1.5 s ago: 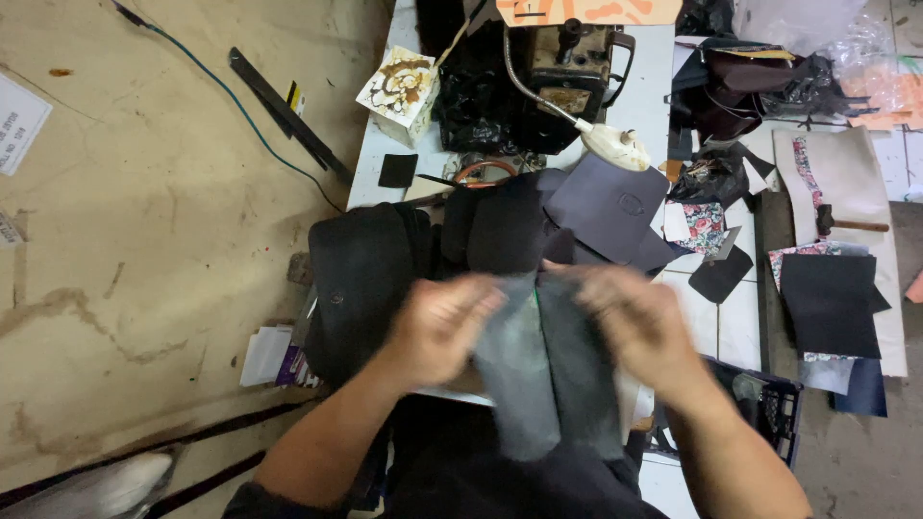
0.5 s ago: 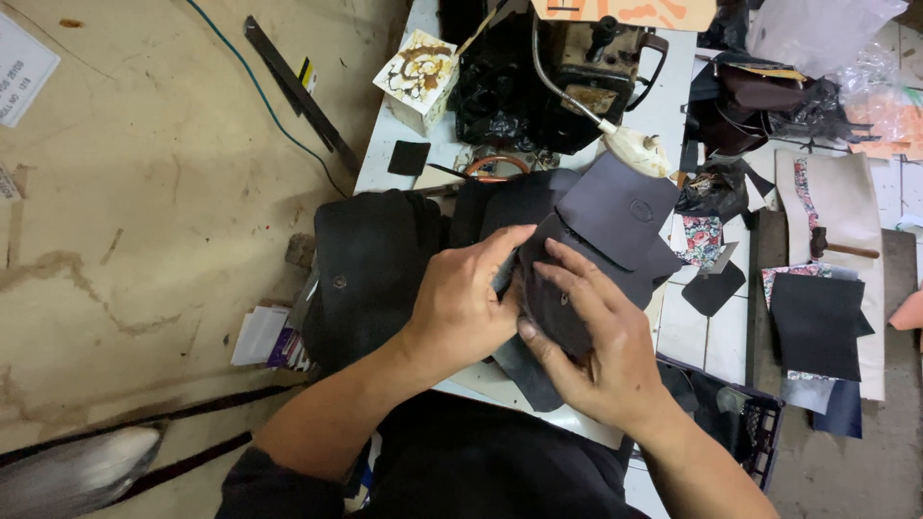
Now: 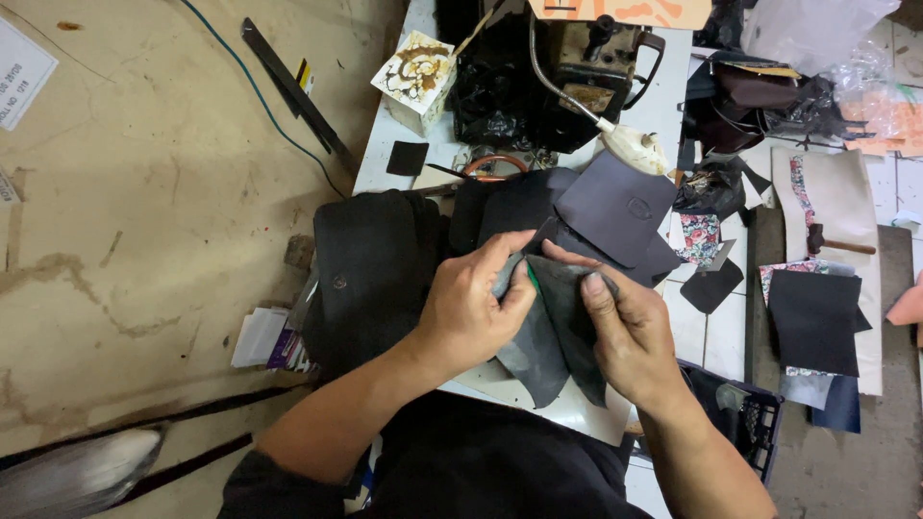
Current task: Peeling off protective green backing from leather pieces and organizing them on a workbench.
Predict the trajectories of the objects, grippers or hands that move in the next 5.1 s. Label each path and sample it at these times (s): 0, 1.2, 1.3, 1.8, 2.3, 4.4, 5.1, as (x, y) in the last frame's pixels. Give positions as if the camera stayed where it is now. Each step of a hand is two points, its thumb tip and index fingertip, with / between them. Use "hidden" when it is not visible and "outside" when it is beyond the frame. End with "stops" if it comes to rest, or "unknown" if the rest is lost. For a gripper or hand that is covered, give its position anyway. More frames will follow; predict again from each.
black leather flap with metal snap: (574, 324) (600, 327) (601, 318) (571, 348) (687, 284) (630, 162) (406, 246)
gray backing sheet with green strip: (529, 343) (521, 336) (522, 329) (526, 333) (489, 300) (127, 380) (272, 340)
left hand: (521, 269)/(535, 237) (506, 279)/(511, 273) (508, 275)/(511, 276) (570, 371)/(548, 289) (407, 254)/(428, 248) outside/(13, 411) (177, 319)/(182, 302)
right hand: (588, 274)/(552, 264) (637, 257)/(677, 306) (630, 252)/(664, 298) (561, 288)/(582, 293) (809, 209)/(800, 267) (595, 269)/(548, 234) (387, 372)/(379, 314)

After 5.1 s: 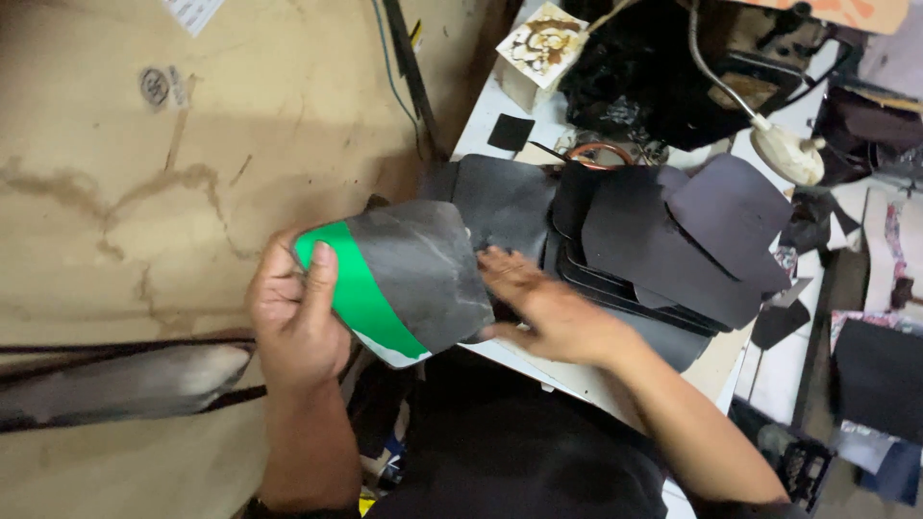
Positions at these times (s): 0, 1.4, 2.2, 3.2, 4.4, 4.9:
black leather flap with metal snap: (502, 219) (488, 242) stops
gray backing sheet with green strip: (399, 281) (723, 419) hidden hidden hidden hidden
black leather flap with metal snap: (652, 248) (652, 248) (652, 248) (652, 248) (741, 358) (683, 297)
left hand: (323, 243)/(326, 229) (463, 227)/(438, 183) (559, 361)/(563, 321) (576, 355)/(579, 320) (713, 343)/(724, 283) (670, 289)/(681, 237)
right hand: (483, 337)/(480, 279) (739, 447)/(733, 429) (721, 372)/(730, 343) (749, 352)/(746, 349) (857, 276)/(840, 273) (681, 269)/(686, 251)

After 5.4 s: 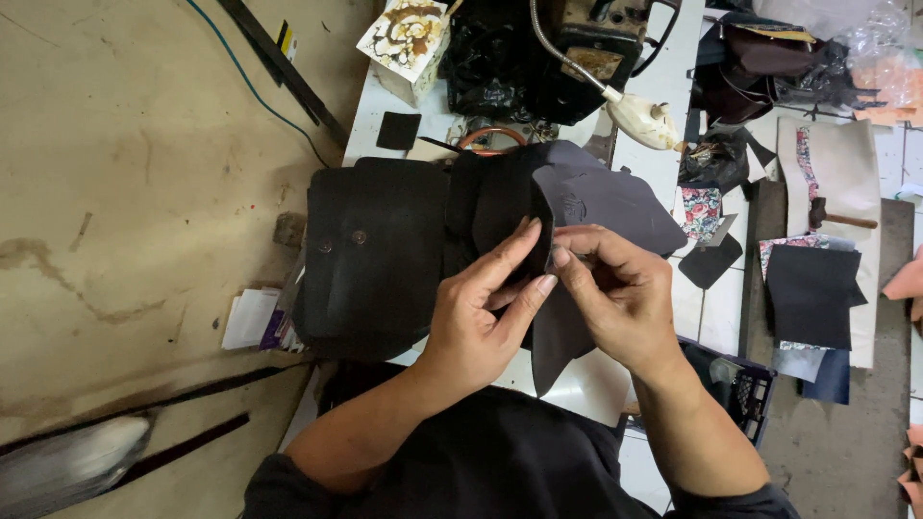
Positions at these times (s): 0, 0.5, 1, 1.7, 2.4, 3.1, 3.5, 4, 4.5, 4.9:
black leather flap with metal snap: (560, 281) (574, 239) (562, 240) (549, 244) (551, 247) stops
left hand: (549, 282)/(540, 223) (533, 287)/(560, 244) (539, 273)/(553, 257) (527, 268)/(533, 262) (525, 273)/(531, 267) (527, 277)/(530, 272) (523, 274)/(527, 275) (523, 278)/(526, 277) (522, 284)/(528, 283) (529, 284)/(527, 279)
right hand: (558, 252)/(551, 245) (561, 248)/(556, 240) (557, 264)/(550, 255) (539, 267)/(533, 266) (538, 275)/(534, 270) (539, 279)/(536, 275) stops

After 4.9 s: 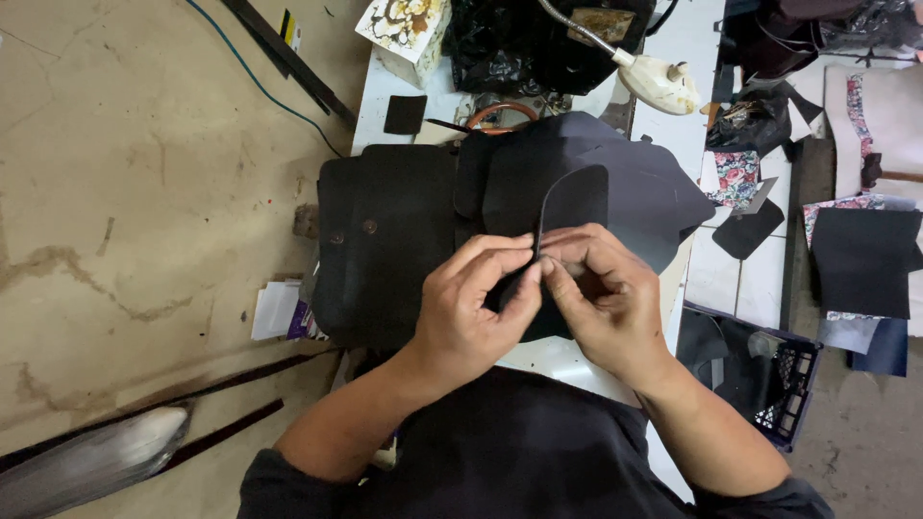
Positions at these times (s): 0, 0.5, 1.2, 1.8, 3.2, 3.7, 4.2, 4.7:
black leather flap with metal snap: (567, 228) (563, 227) (560, 228) (566, 232) (540, 210) (549, 178) (559, 179) (547, 184)
left hand: (535, 266)/(532, 261) (524, 259)/(526, 256) (523, 264)/(524, 262) (530, 265)/(527, 257) (468, 154)/(478, 150) (527, 274)/(531, 238) (539, 275)/(548, 254) (536, 279)/(548, 255)
right hand: (545, 257)/(538, 261) (545, 256)/(538, 259) (540, 259)/(536, 262) (542, 263)/(533, 264) (544, 285)/(547, 266) (562, 266)/(549, 259) (559, 268)/(556, 258) (549, 271)/(547, 258)

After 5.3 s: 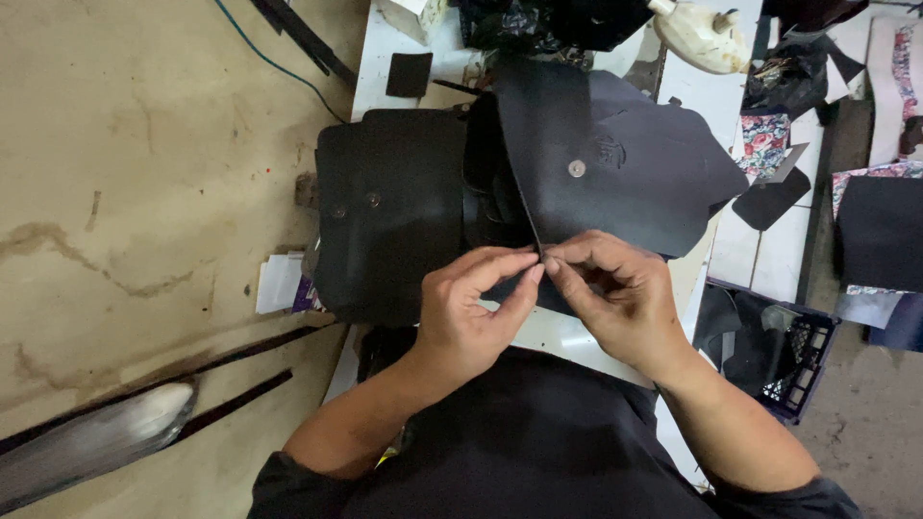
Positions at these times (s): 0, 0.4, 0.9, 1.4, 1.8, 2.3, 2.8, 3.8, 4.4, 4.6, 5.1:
black leather flap with metal snap: (552, 166) (544, 161) (543, 160) (546, 163) (544, 171) (541, 173) (536, 171) (531, 166) (528, 168) (526, 166) (529, 176)
left hand: (538, 273)/(537, 256) (521, 271)/(522, 262) (518, 278)/(522, 266) (519, 282)/(521, 277) (518, 289)/(524, 279) (512, 284)/(513, 275) (503, 287)/(509, 282) (517, 277)/(522, 263) (518, 280)/(523, 269) (517, 280)/(520, 272) (506, 283)/(503, 230)
right hand: (547, 262)/(542, 255) (536, 268)/(525, 262) (532, 273)/(525, 269) (536, 279)/(538, 280) (534, 285)/(531, 280) (529, 288)/(528, 283) (508, 290)/(514, 285) (528, 275)/(522, 278) (529, 276)/(523, 276) (525, 283)/(516, 279) (588, 269)/(571, 230)

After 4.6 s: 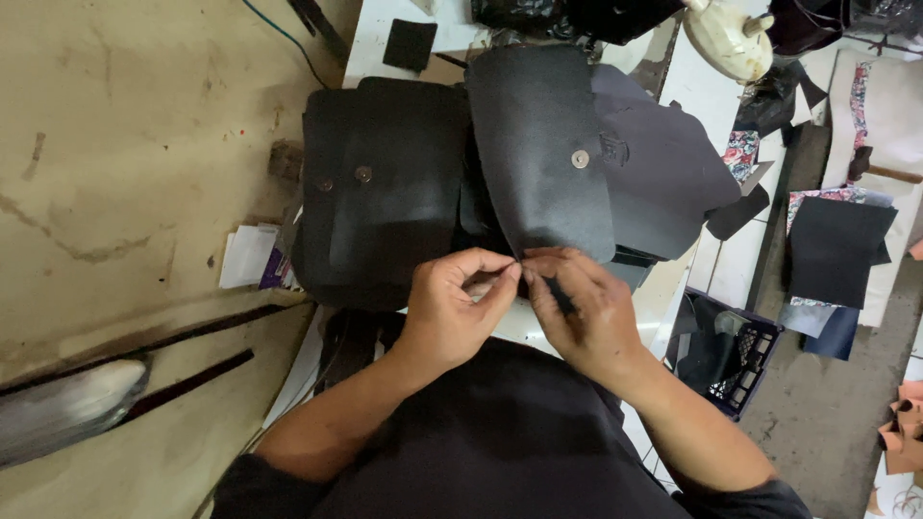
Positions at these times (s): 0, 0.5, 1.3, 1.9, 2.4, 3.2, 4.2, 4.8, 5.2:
black leather flap with metal snap: (539, 156) (538, 167) (577, 146) (565, 159) (579, 171) (569, 159) (599, 167) (593, 163) (588, 167)
left hand: (517, 273)/(520, 264) (509, 275)/(514, 221) (518, 202)/(441, 108) (511, 206)/(456, 140) (513, 216)/(480, 171) (522, 220)/(451, 145) (531, 240)/(536, 221) (535, 244)/(541, 224) (532, 241)/(542, 229)
right hand: (529, 276)/(520, 272) (589, 266)/(577, 226) (630, 223)/(616, 211) (626, 225)/(614, 214) (628, 220)/(615, 205) (603, 233)/(588, 211) (557, 233)/(550, 225) (546, 232)/(546, 227) (550, 236)/(542, 231)

